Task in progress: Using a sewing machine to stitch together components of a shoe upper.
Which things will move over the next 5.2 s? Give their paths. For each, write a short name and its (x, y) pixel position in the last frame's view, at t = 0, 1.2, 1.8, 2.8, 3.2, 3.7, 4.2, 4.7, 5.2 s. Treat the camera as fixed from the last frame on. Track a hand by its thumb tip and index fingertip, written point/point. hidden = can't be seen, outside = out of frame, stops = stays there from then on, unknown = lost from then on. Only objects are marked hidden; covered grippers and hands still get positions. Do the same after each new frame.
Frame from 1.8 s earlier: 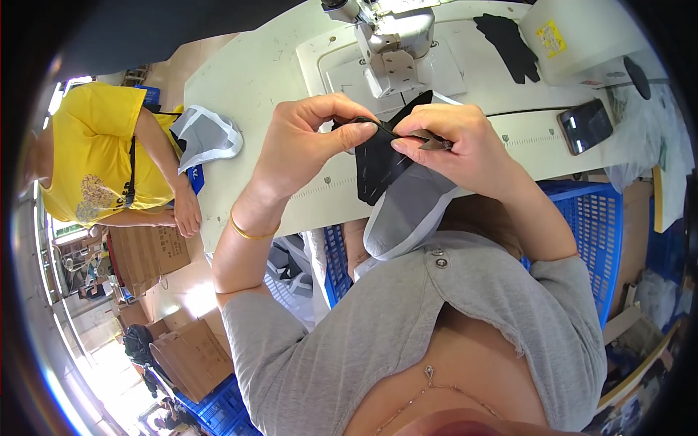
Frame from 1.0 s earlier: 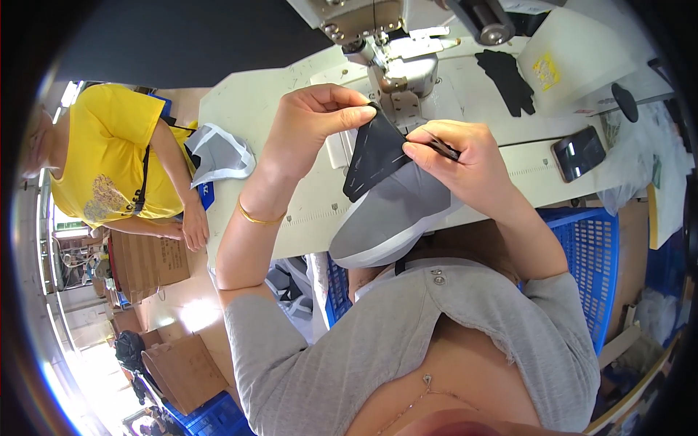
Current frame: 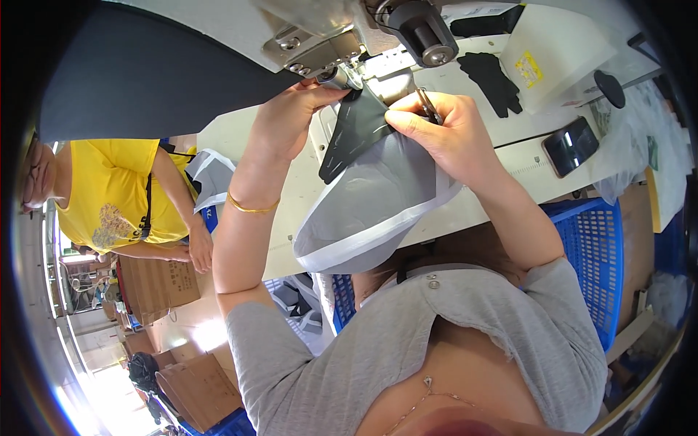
grey and black shoe upper: (369, 187) (391, 176) (381, 161) (392, 152) (296, 155) (293, 146) (334, 132) (344, 224) (375, 272)
metal thread snips: (429, 107) (424, 115) (433, 107) (425, 101) (429, 96) (431, 93) (419, 115) (394, 196) (417, 219)
left hand: (341, 88)/(340, 71) (371, 162)/(376, 130) (359, 136)/(360, 112) (363, 119)/(369, 104) (366, 133)/(366, 107) (374, 133)/(365, 103) (320, 144)/(313, 133) (311, 197)/(325, 204) (399, 229)/(391, 198)
right hand: (395, 118)/(396, 124) (389, 124)/(381, 130) (399, 116)/(391, 115) (390, 108)/(387, 113) (392, 108)/(388, 112) (393, 104)/(389, 109) (387, 137)/(383, 128) (385, 232)/(381, 226) (420, 252)/(415, 236)

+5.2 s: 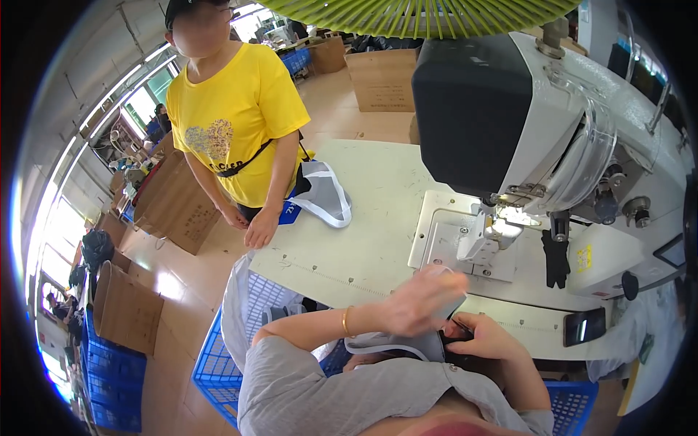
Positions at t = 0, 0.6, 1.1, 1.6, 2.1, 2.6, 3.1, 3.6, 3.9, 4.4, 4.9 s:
grey and black shoe upper: (409, 343) (415, 330) (421, 324) (428, 330) (434, 323) (443, 314) (445, 322) (437, 323) (432, 301) (444, 221) (440, 214)
metal thread snips: (460, 325) (478, 307) (480, 322) (484, 313) (479, 312) (474, 325) (482, 326) (482, 325) (486, 314) (516, 256) (513, 257)
left hand: (449, 323)/(459, 299) (446, 309)/(452, 310) (439, 307)/(452, 303) (451, 313)/(450, 310) (443, 304)/(447, 299) (449, 296)/(444, 313) (466, 289)/(466, 278) (448, 311)/(449, 302) (444, 286)/(446, 279) (461, 214)/(459, 203) (466, 181)/(461, 171)
right hand: (448, 348)/(450, 336) (459, 314)/(459, 307) (465, 325)/(457, 319) (468, 315)/(466, 307) (469, 314)/(469, 307) (473, 328)/(476, 319) (480, 328)/(481, 317) (481, 327)/(478, 316) (470, 314)/(471, 302) (497, 245)/(490, 249) (494, 244)/(486, 246)

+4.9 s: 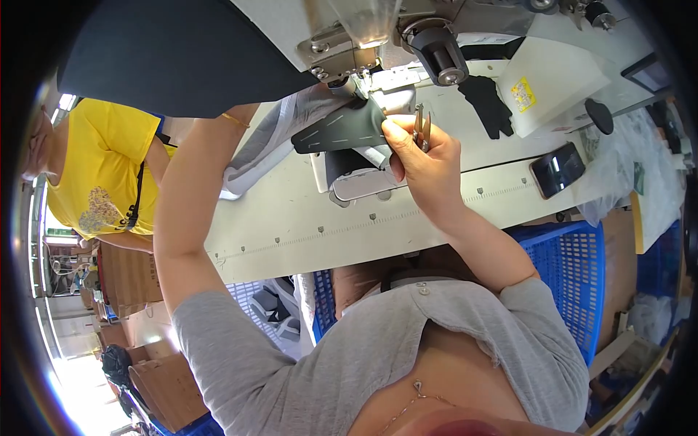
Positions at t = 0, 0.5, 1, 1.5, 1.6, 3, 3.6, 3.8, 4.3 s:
grey and black shoe upper: (311, 125) (312, 123) (345, 119) (347, 122) (349, 122) (304, 102) (302, 95) stops
metal thread snips: (422, 129) (426, 126) (412, 138) (415, 134) (418, 134) (403, 135) (398, 132) (400, 135) (387, 131)
left hand: (327, 72)/(319, 64) (325, 68)/(311, 59) (338, 108)/(318, 91) (337, 109)/(320, 113) (338, 109)/(321, 112) (360, 137)/(369, 119) (360, 118)/(364, 110) (359, 122)/(367, 111) (334, 132)/(361, 109)
right hand: (387, 125)/(381, 131) (392, 123)/(383, 126) (381, 130)/(377, 141) (382, 132)/(378, 142) (385, 133)/(380, 143) (379, 131)/(366, 139) (377, 133)/(355, 130) (376, 137)/(354, 130) (365, 152)/(347, 115)

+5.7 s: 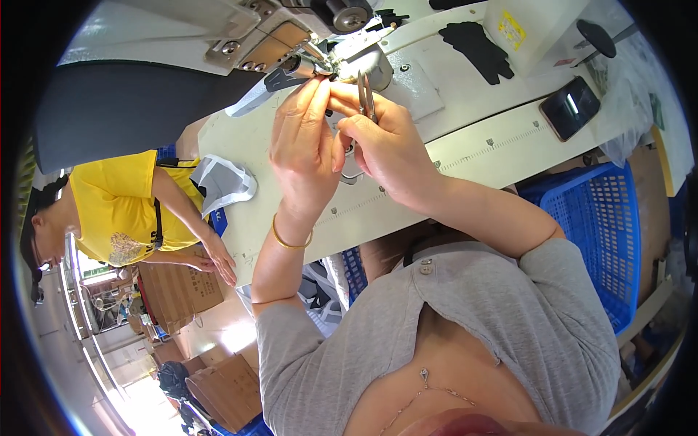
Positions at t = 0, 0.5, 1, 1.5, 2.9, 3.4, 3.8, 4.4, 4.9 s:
grey and black shoe upper: (273, 85) (317, 79) (290, 180) (363, 223) (358, 199) (365, 202) (375, 202) (385, 197) (384, 192)
metal thread snips: (366, 97) (407, 107) (381, 166) (364, 164) (375, 165) (374, 165) (378, 155) (384, 118) (393, 144)
left hand: (319, 117)/(327, 86) (327, 87)/(315, 70) (260, 148)/(266, 147) (326, 167)/(345, 177) (335, 167)/(346, 167) (339, 171)/(349, 162) (353, 171)/(365, 168) (354, 166)/(339, 164) (337, 166)/(334, 157)
right hand: (344, 123)/(321, 90) (378, 112)/(356, 95) (354, 158)/(336, 132) (362, 179)/(368, 158) (382, 175)/(380, 153) (381, 173)/(377, 153) (376, 163)/(375, 142) (368, 138)/(376, 144) (373, 151)/(383, 130)

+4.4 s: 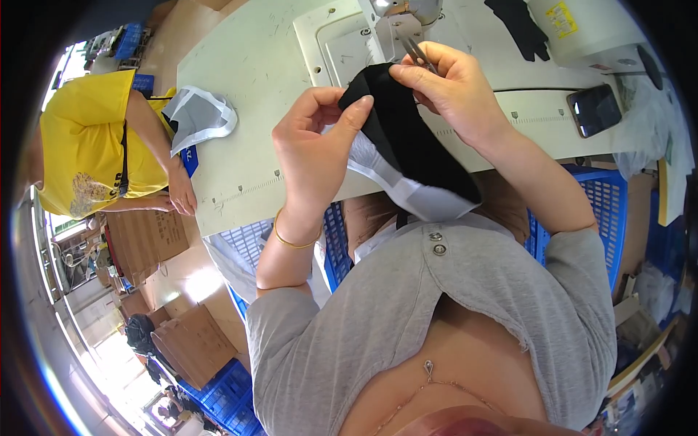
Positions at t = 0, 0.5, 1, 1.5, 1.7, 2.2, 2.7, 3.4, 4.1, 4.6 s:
grey and black shoe upper: (401, 147) (400, 141) (404, 150) (389, 136) (389, 141) (378, 141) (251, 267) hidden hidden hidden
grey and black shoe upper: (200, 117) (200, 117) (200, 117) (200, 117) (200, 117) (200, 117) (200, 117) (227, 101) (353, 163) (369, 182)
metal thread snips: (418, 57) (430, 86) (385, 87) (409, 111) (400, 114) (393, 114) (424, 117) (401, 139) (417, 131) (438, 128)
left hand: (369, 105)/(350, 100) (349, 101)/(345, 90) (365, 102)/(364, 89) (336, 97)/(339, 90) (336, 102)/(337, 94) (342, 100)/(341, 93) (194, 267)/(200, 254) (295, 100)/(255, 92) (341, 140)/(326, 151) (335, 159)/(357, 138)
right hand: (395, 75)/(401, 84) (405, 89)/(419, 68) (384, 104)/(393, 84) (405, 129)/(409, 109) (398, 130)/(403, 112) (393, 128)/(393, 115) (425, 128)/(406, 116) (394, 144)/(388, 145) (379, 158)/(394, 121) (411, 149)/(411, 144)

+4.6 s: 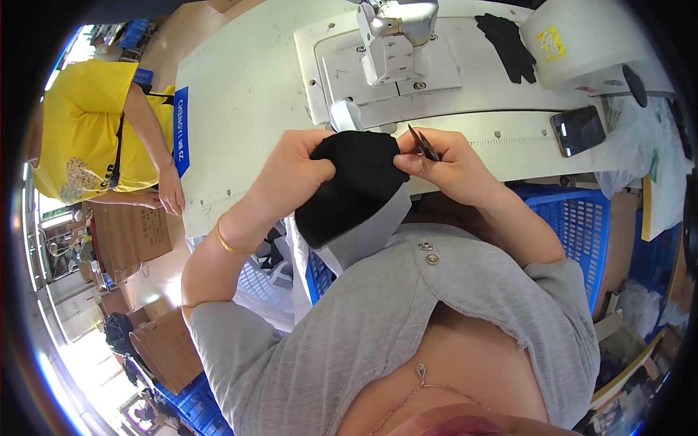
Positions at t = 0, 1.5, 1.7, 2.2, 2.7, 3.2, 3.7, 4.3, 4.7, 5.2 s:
grey and black shoe upper: (354, 191) (419, 156) (416, 165) (408, 177) (421, 187) (455, 179) (456, 183) (476, 182) (474, 172) (433, 80)
metal thread snips: (423, 144) (504, 34) (503, 33) (506, 45) (413, 126) (418, 130) (417, 131) (418, 127) (419, 124) (431, 74)
small black fabric piece: (509, 48) (494, 49) (491, 51) (484, 69) (392, 130) (390, 131) (389, 132) hidden hidden hidden
left hand: (324, 168)/(346, 150) (349, 108)/(353, 110) (356, 114)/(357, 115) (360, 119)/(365, 120) (377, 131)/(379, 125) (360, 133)/(373, 125) (368, 135)/(371, 126) (339, 123)/(343, 115) (339, 120)/(343, 112) (353, 32)/(356, 30)
right hand: (396, 163)/(397, 158) (503, 41)/(511, 37) (500, 41)/(509, 37) (485, 65)/(487, 62) (396, 149)/(404, 142) (405, 149)/(406, 146) (406, 150)/(405, 144) (404, 143)/(405, 141) (407, 142)/(406, 139) (403, 76)/(402, 83)

